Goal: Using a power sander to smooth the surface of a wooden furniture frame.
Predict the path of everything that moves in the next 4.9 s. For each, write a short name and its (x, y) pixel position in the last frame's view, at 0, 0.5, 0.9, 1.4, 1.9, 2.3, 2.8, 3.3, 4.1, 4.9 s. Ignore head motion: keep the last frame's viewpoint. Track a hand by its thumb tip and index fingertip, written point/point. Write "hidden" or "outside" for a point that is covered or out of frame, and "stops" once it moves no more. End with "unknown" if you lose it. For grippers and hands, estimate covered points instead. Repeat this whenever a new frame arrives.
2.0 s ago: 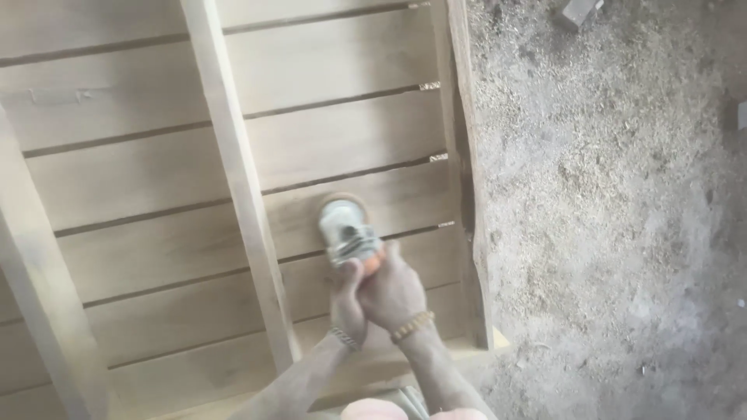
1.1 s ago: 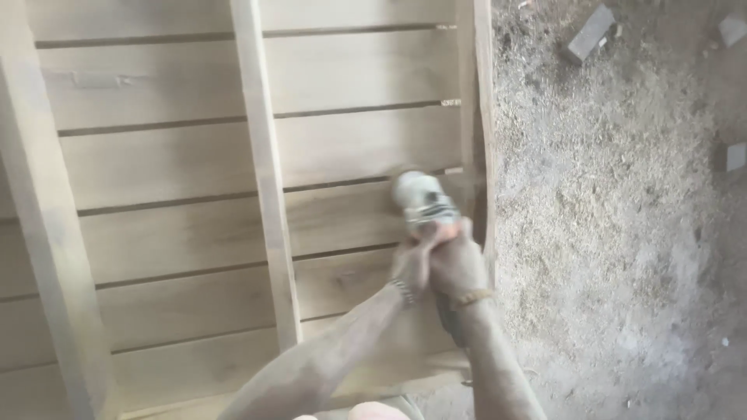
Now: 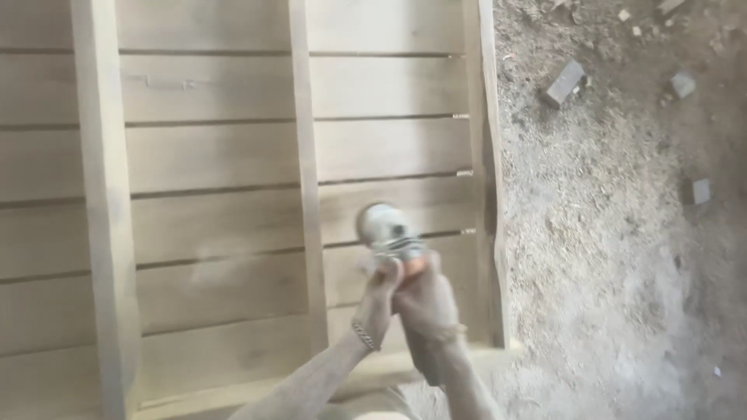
orange and black corded power sander: (406, 268) outside outside outside (368, 184) outside outside outside outside outside
left hand: (388, 258)/(399, 254) outside/(299, 406) (178, 410)/(216, 385) outside (112, 338)/(123, 320) (232, 67)/(241, 73) outside outside outside outside
right hand: (384, 273)/(416, 253) outside/(476, 414) outside/(412, 398) (456, 406)/(473, 370) (354, 153)/(383, 127) outside outside outside outside outside

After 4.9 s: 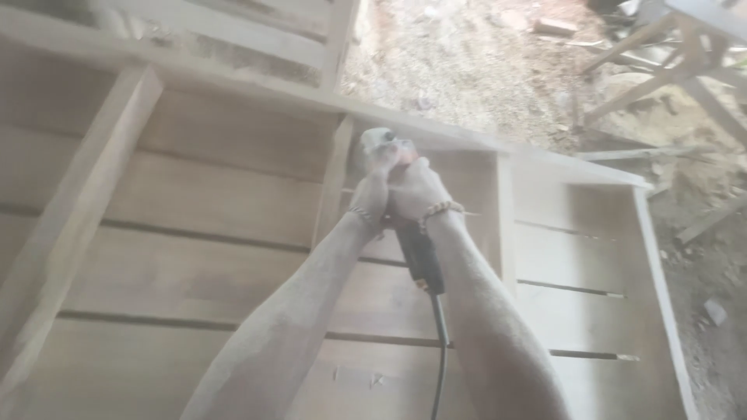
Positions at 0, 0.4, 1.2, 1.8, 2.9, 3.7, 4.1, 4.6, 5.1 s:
orange and black corded power sander: (402, 181) (475, 201) (476, 205) (438, 200) (401, 188) (393, 235) (459, 247) (456, 248) (470, 250)
left hand: (392, 150)/(399, 169) (467, 158)/(457, 184) (483, 162)/(476, 186) (451, 169)/(426, 193) (401, 149)/(400, 175) (390, 202)/(399, 219) (461, 215)/(451, 230) (455, 206)/(453, 226) (480, 223)/(464, 249)
right hand: (379, 180)/(398, 173) (446, 190)/(451, 187) (459, 198)/(466, 205) (426, 196)/(430, 196) (382, 184)/(399, 176) (370, 231)/(413, 224) (435, 233)/(437, 225) (439, 227)/(456, 231) (455, 247)/(457, 250)

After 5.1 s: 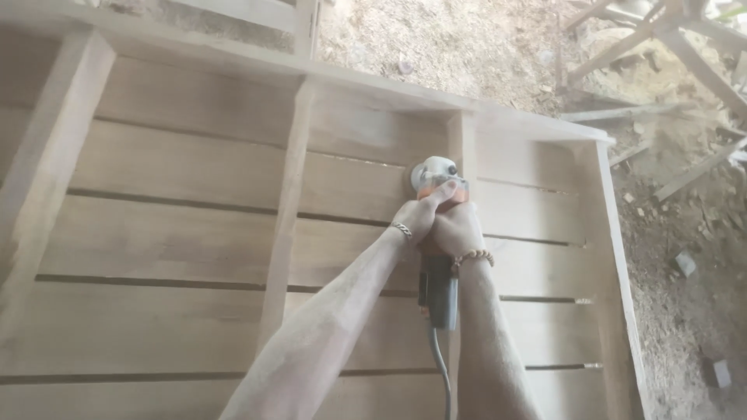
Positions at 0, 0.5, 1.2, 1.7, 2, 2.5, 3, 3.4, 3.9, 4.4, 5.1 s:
orange and black corded power sander: (440, 216) (385, 212) (371, 211) (369, 209) (357, 248) (384, 246) (442, 256) (412, 241) (436, 263) (428, 251) (360, 253)
left hand: (447, 188)/(436, 216) (378, 181)/(391, 194) (366, 179)/(371, 208) (365, 174)/(369, 201) (348, 212)/(364, 222) (390, 230)/(388, 239) (442, 225)/(427, 245) (397, 213)/(404, 228) (439, 238)/(419, 259) (421, 236)/(423, 258) (352, 229)/(359, 245)
right hand: (426, 213)/(429, 216) (363, 213)/(407, 200) (359, 207)/(386, 202) (347, 203)/(372, 202) (328, 243)/(380, 231) (366, 245)/(378, 228) (416, 249)/(424, 244) (386, 233)/(422, 232) (411, 259)/(443, 262) (408, 257)/(428, 243) (331, 260)/(378, 246)

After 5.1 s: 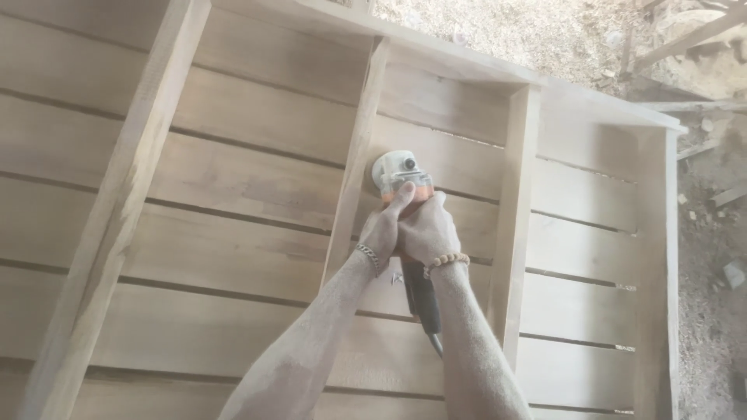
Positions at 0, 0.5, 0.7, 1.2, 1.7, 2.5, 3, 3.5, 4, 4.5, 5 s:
orange and black corded power sander: (410, 212) (456, 244) (451, 255) (439, 250) (399, 248) (440, 288) (405, 274) (474, 291) (449, 278) (437, 249) (410, 244)
left hand: (407, 188)/(406, 206) (457, 217)/(459, 227) (460, 235)/(454, 245) (444, 225)/(448, 232) (394, 223)/(406, 235) (446, 273)/(442, 278) (410, 257)/(415, 266) (466, 267)/(469, 277) (442, 263)/(450, 266) (433, 231)/(440, 244) (416, 226)/(428, 232)
right hand: (385, 213)/(427, 208) (431, 239)/(470, 239) (433, 248)/(468, 254) (424, 247)/(460, 243) (372, 243)/(419, 246) (419, 284)/(455, 284) (389, 271)/(431, 271) (442, 293)/(487, 293) (428, 288)/(464, 281) (422, 256)/(458, 253) (408, 252)/(441, 247)

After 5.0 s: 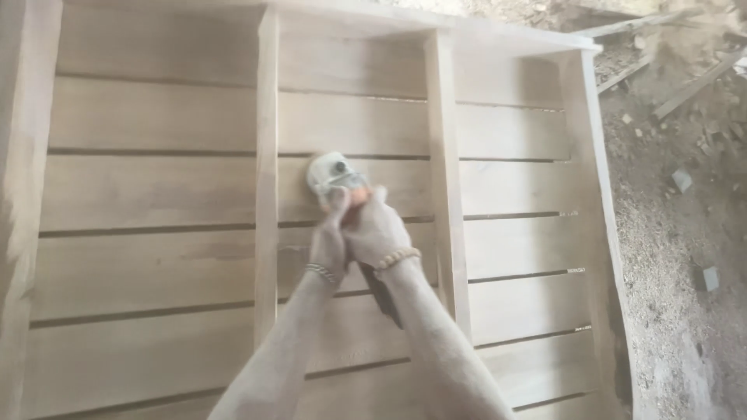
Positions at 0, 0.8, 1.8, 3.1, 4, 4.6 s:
orange and black corded power sander: (351, 210) (422, 215) (419, 218) (404, 249) (371, 207) (378, 224)
left hand: (351, 191)/(370, 195) (424, 184)/(419, 204) (417, 190)/(403, 214) (414, 229)/(411, 242) (369, 183)/(376, 202) (375, 205)/(390, 223)
right hand: (349, 218)/(384, 207) (402, 213)/(440, 214) (399, 219)/(432, 217) (392, 253)/(428, 237) (352, 200)/(394, 194) (370, 226)/(405, 217)

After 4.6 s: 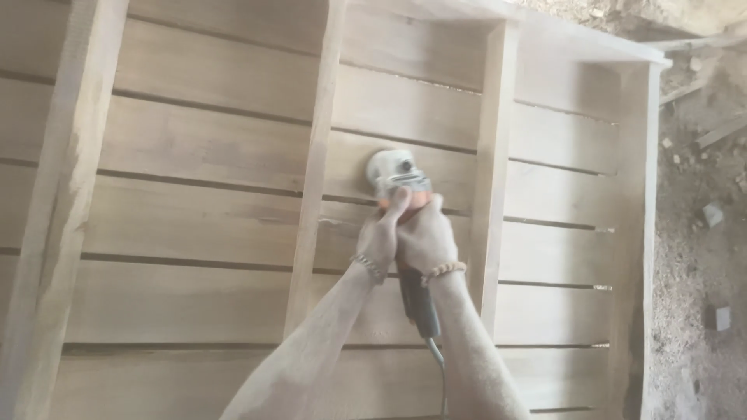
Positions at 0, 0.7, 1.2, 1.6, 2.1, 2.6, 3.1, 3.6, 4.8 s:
orange and black corded power sander: (407, 213) (378, 191) (443, 236) (372, 226) (385, 263) (386, 251) (423, 259) (405, 274) (401, 265)
left hand: (410, 194)/(419, 214) (370, 164)/(380, 180) (450, 207)/(435, 227) (362, 204)/(377, 212) (379, 250)/(395, 255) (376, 231)/(393, 239) (419, 241)/(428, 247) (388, 264)/(404, 264) (388, 245)/(399, 251)
right hand: (400, 214)/(434, 210) (352, 192)/(397, 186) (423, 232)/(439, 220) (346, 237)/(389, 223) (368, 274)/(406, 262) (369, 258)/(401, 250) (406, 263)/(440, 259) (386, 282)/(418, 273) (370, 270)/(413, 263)

